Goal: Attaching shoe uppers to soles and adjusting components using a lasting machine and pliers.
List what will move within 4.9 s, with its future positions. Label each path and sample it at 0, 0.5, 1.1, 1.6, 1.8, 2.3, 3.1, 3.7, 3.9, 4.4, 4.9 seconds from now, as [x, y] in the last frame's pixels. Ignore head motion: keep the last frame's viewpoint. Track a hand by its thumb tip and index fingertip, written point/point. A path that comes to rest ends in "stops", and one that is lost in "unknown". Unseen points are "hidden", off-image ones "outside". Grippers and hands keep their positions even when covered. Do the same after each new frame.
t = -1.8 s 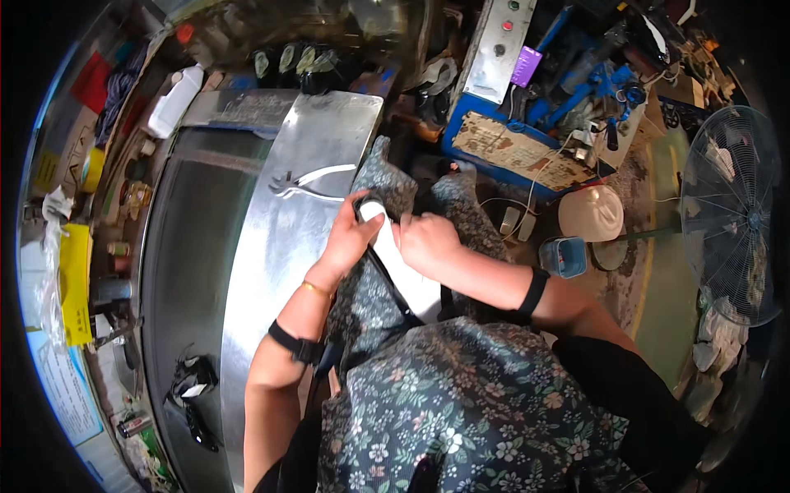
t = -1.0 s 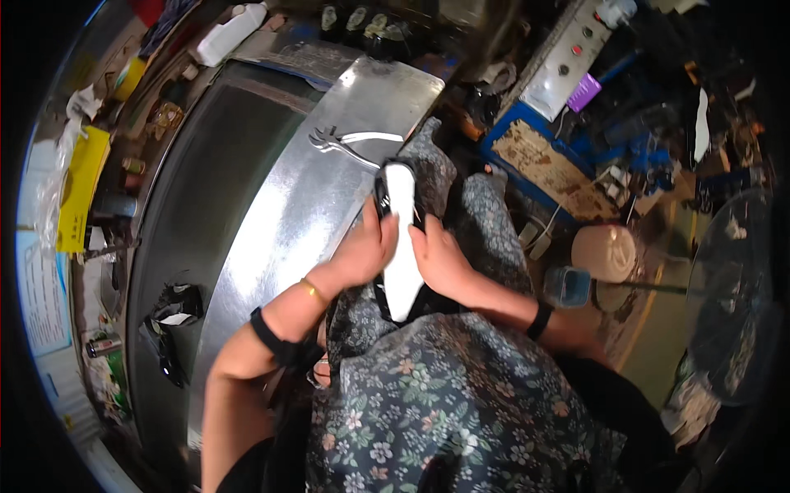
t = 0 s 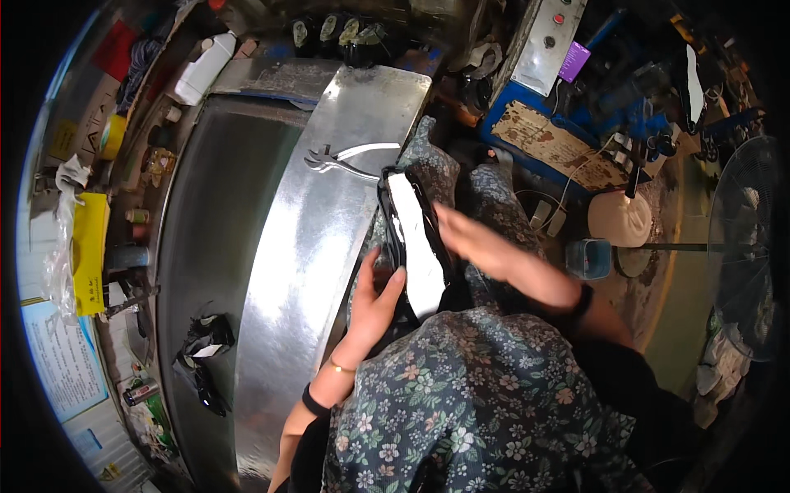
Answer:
black patent shoe with white insole: [413, 246] [330, 224] [299, 247] [299, 247] [299, 247] [297, 231] [712, 83] [699, 74] [700, 76] [684, 47] [698, 65]
black patent shoe with white insole: [693, 86] [693, 86] [673, 74] [444, 316] [441, 250] [403, 37] [399, 43] stops
black patent shoe with white insole: [209, 338] [209, 338] [209, 338] [209, 338] [209, 338] [209, 338] [209, 338] [209, 338] [209, 338] [209, 338] [203, 305]
left hand: [406, 268]/[383, 248] [344, 261]/[310, 240] [456, 259]/[448, 229] [449, 299]/[428, 248] [350, 257]/[315, 231] [307, 241]/[285, 233] [369, 238]/[365, 228] [386, 250]/[387, 239] [395, 241]/[394, 227] [336, 226]/[331, 217] [231, 263]/[226, 265]
right hand: [436, 214]/[416, 202] [548, 163]/[537, 142] [654, 129]/[689, 97] [477, 295]/[450, 270] [496, 255]/[474, 220] [378, 52]/[411, 31] [696, 111]/[710, 82] [672, 88]/[688, 68] [668, 87]/[685, 72] [670, 62]/[681, 46] [613, 94]/[612, 77]

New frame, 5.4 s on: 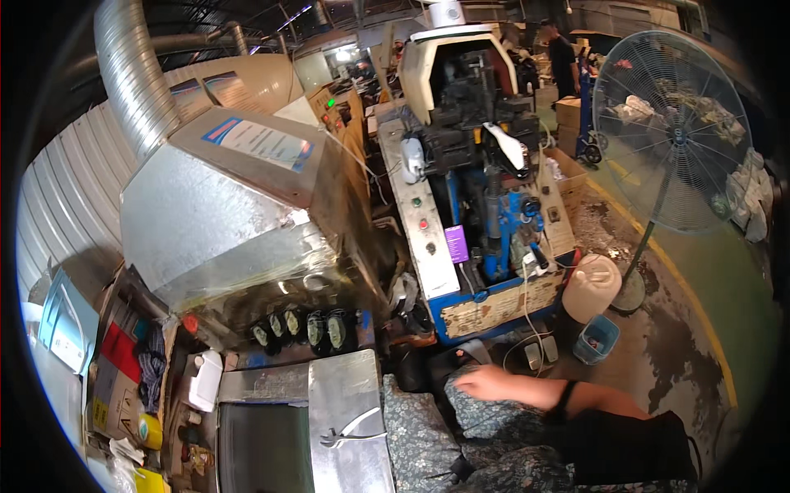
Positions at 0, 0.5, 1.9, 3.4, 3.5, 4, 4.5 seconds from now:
black patent shoe with white insole: outside [439, 468] [435, 457] [420, 465] [426, 466] [418, 469] outside
left hand: outside [362, 446]/[382, 439] [411, 440]/[401, 431] [386, 464]/[399, 451] [368, 448]/[390, 437] [441, 468]/[413, 463] outside
right hand: [460, 392]/[456, 387] [392, 462]/[383, 447] [431, 440]/[444, 437] [423, 443]/[433, 440] [402, 414]/[421, 429] [376, 416]/[372, 438] [459, 242]/[455, 228]

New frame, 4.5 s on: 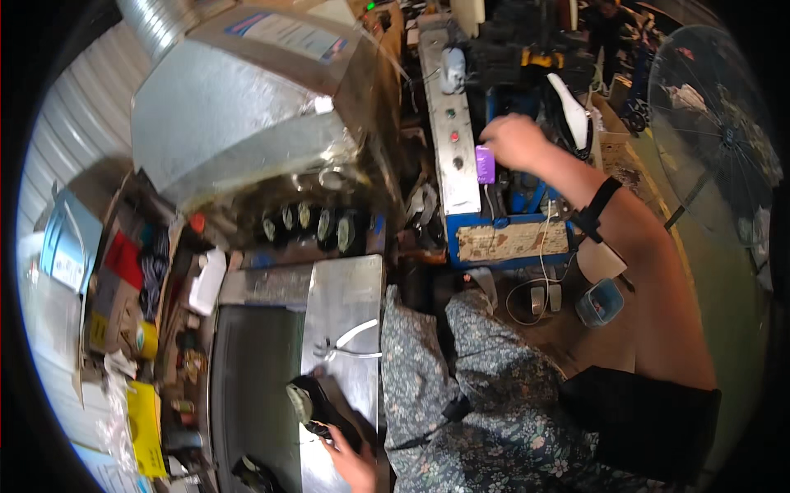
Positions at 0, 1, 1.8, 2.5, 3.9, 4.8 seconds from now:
black patent shoe with white insole: [568, 113] [436, 422] [280, 255] stops
black patent shoe with white insole: [325, 417] [326, 411] [328, 382] [571, 84] hidden [541, 117]
black patent shoe with white insole: [257, 476] [257, 476] [257, 476] [257, 476] [254, 458] [428, 401]
left hand: [364, 442]/[332, 430] [427, 438]/[404, 413] [328, 389]/[326, 377] [396, 398]/[393, 388] [279, 469]/[272, 479] [397, 337]/[420, 340]
right hand: [492, 159]/[491, 143] [432, 410]/[415, 406] [353, 397]/[345, 363] [581, 124]/[576, 88] unknown

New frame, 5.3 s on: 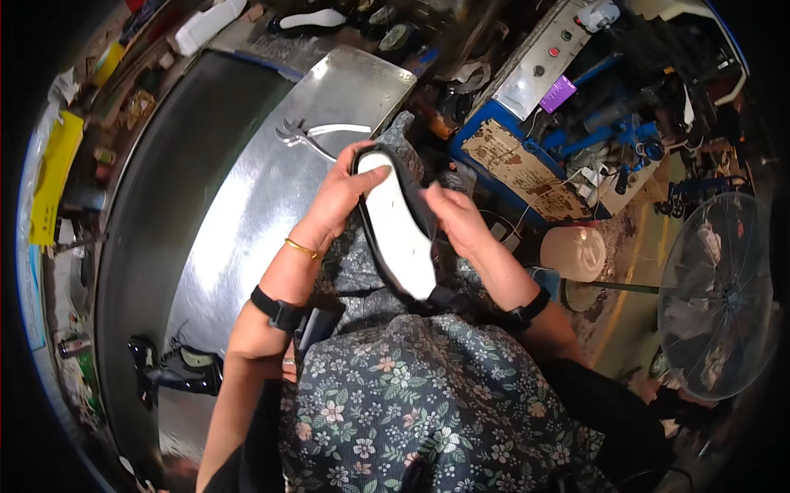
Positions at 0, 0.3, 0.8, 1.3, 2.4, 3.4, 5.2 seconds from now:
black patent shoe with white insole: [686, 111] [686, 111] [686, 111] [686, 111] [686, 111] [682, 111] [334, 28]
black patent shoe with white insole: [397, 228] [381, 238] [387, 224] [372, 231] [377, 239] [267, 199] [574, 133]
left hand: [389, 176]/[383, 153] [387, 198]/[381, 175] [372, 173]/[380, 160] [358, 214]/[343, 225] [381, 189]/[367, 187] [317, 257]/[313, 235] [350, 228]/[352, 211]
right hand: [427, 195]/[409, 211] [398, 217]/[397, 234] [406, 226]/[398, 220] [383, 212]/[383, 205] [382, 143]/[371, 159] [645, 137]/[680, 131] [568, 192]/[579, 150]

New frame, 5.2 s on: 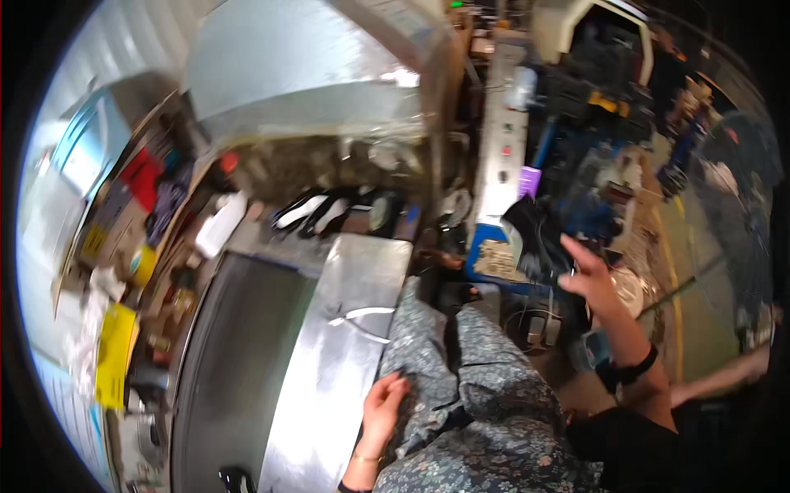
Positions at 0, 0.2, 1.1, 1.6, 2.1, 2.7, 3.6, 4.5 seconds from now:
black patent shoe with white insole: [538, 244] [615, 188] [624, 143] hidden hidden [617, 165] stops
black patent shoe with white insole: outside outside outside outside [278, 485] [407, 406] [547, 370] [510, 359]
left hand: [403, 386]/[400, 373] [382, 395]/[386, 392] [417, 388]/[420, 388] [302, 476]/[278, 478] outside [378, 403]/[353, 382] [500, 394]/[482, 332] [506, 379]/[483, 331]
right hand: [556, 289]/[552, 248] [618, 210]/[623, 178] [606, 173]/[614, 146] unknown

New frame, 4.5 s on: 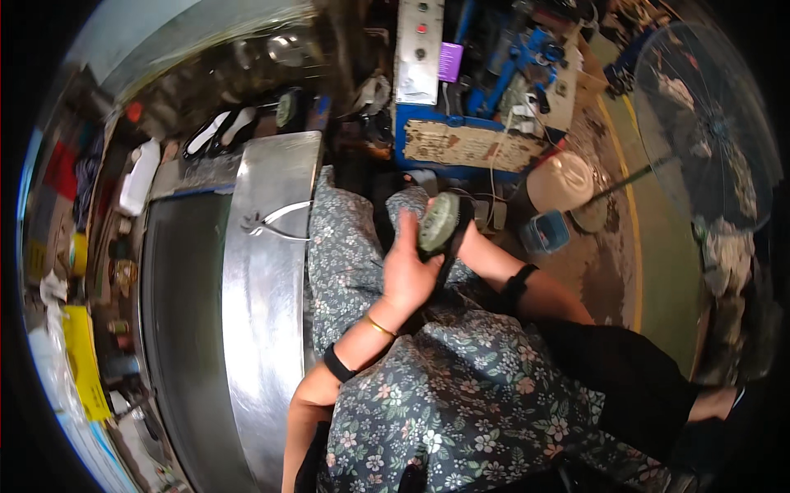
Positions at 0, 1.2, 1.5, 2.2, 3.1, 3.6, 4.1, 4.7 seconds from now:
black patent shoe with white insole: [442, 234] [366, 266] [349, 263] [363, 276] [349, 283] [345, 276] [336, 264] [255, 304]
left hand: [444, 260]/[406, 205] [353, 237]/[317, 218] [327, 232]/[297, 214] [338, 242]/[331, 224] [275, 235]/[308, 226] [323, 241]/[297, 229] [326, 272]/[338, 264] [324, 335]/[309, 317]
right hand: [448, 192]/[430, 191] [371, 231]/[358, 219] [364, 211]/[360, 208] [366, 258]/[365, 241] [346, 211]/[356, 238] [310, 204]/[311, 211] [362, 220]/[356, 224] [547, 33]/[551, 9]

